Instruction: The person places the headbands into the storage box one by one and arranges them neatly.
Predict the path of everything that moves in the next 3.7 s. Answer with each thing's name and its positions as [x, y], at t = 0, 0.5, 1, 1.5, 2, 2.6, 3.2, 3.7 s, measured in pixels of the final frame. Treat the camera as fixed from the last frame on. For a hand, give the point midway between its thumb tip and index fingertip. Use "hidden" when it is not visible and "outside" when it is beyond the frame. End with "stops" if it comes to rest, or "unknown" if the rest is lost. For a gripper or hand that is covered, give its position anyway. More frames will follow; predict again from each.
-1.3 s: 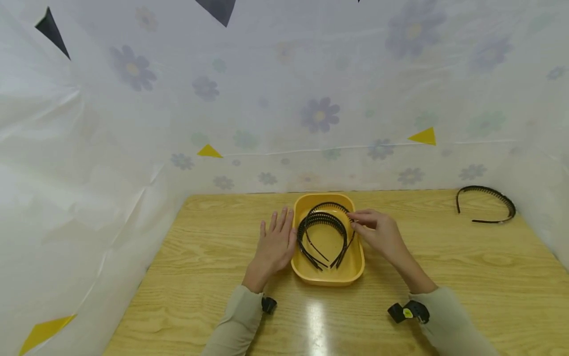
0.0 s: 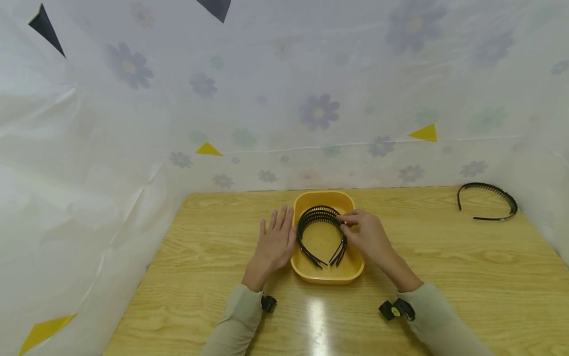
right hand: [342, 223] [341, 223] [340, 225] [340, 224] [342, 220] [364, 211] [390, 199] [417, 193]

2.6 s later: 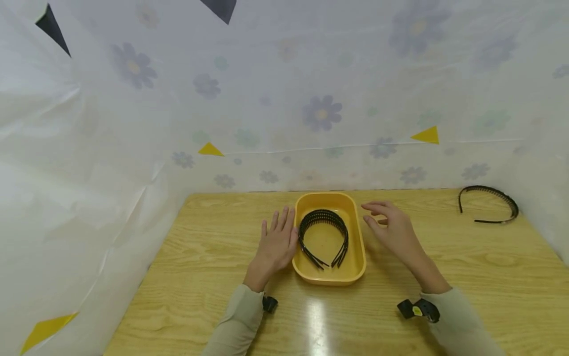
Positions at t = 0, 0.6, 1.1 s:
right hand: [365, 213] [392, 201] [419, 195]

